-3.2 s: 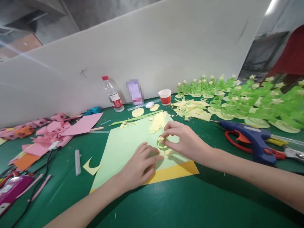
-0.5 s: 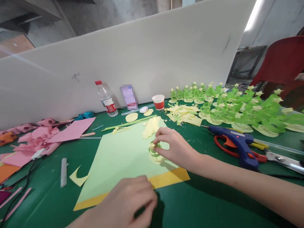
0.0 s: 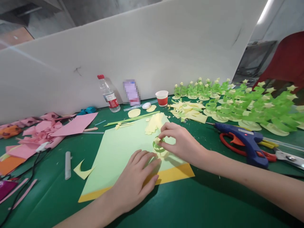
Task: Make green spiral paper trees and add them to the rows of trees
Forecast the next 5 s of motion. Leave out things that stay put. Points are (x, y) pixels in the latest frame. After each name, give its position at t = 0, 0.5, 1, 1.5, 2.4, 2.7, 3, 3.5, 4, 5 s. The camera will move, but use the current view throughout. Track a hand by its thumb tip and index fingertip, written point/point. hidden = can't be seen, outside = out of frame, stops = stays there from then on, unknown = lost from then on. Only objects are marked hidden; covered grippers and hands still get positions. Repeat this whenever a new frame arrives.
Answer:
green spiral paper tree with yellow star and base: (159, 146) (158, 146) (158, 147) (158, 147) (162, 140) stops
left hand: (156, 173)/(162, 165) (157, 175)/(162, 165) (158, 175)/(162, 166) (157, 175)/(161, 166) (157, 174)/(159, 160) (157, 173)/(160, 161) (156, 173)/(160, 161) (147, 163)/(150, 169) (145, 154)/(146, 141) (134, 141)/(133, 155)
right hand: (159, 141)/(158, 145) (157, 142)/(158, 146) (158, 143)/(158, 146) (158, 143)/(157, 146) (161, 136)/(161, 139) (161, 136)/(161, 138) (161, 136)/(161, 138) (161, 136)/(160, 139) stops

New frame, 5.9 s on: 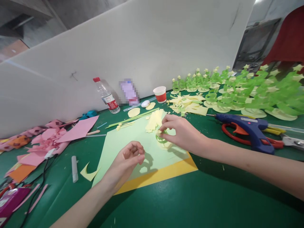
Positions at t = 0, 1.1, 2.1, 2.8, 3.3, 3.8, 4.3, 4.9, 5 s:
left hand: (147, 155)/(141, 154) (148, 162)/(142, 159) (148, 158)/(143, 153) (148, 159)/(143, 154) (148, 158)/(145, 155) (148, 160)/(143, 154) (143, 152)/(142, 151) (150, 160)/(147, 155) (148, 157)/(148, 154)

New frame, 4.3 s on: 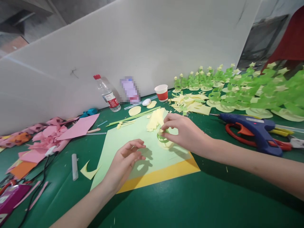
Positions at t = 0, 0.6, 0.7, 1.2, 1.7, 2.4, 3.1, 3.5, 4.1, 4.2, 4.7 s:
left hand: (144, 151)/(142, 150) (151, 160)/(148, 154) (149, 156)/(149, 153) (153, 162)/(162, 160) (163, 161)/(167, 153) (155, 152)/(161, 151) (128, 93)/(125, 93) (138, 99)/(138, 99) (155, 136)/(158, 136) (155, 136)/(159, 135) (155, 138)/(161, 135)

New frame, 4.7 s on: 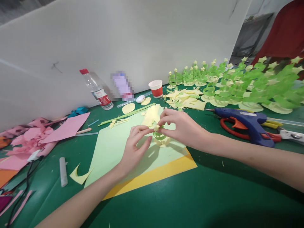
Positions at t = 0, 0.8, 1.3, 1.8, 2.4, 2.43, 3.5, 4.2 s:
left hand: (151, 136)/(157, 133) (149, 134)/(152, 129) (148, 134)/(153, 130) (148, 135)/(152, 131) (148, 135)/(152, 130) (148, 135)/(152, 130) (159, 137)/(159, 138) (161, 137)/(163, 138)

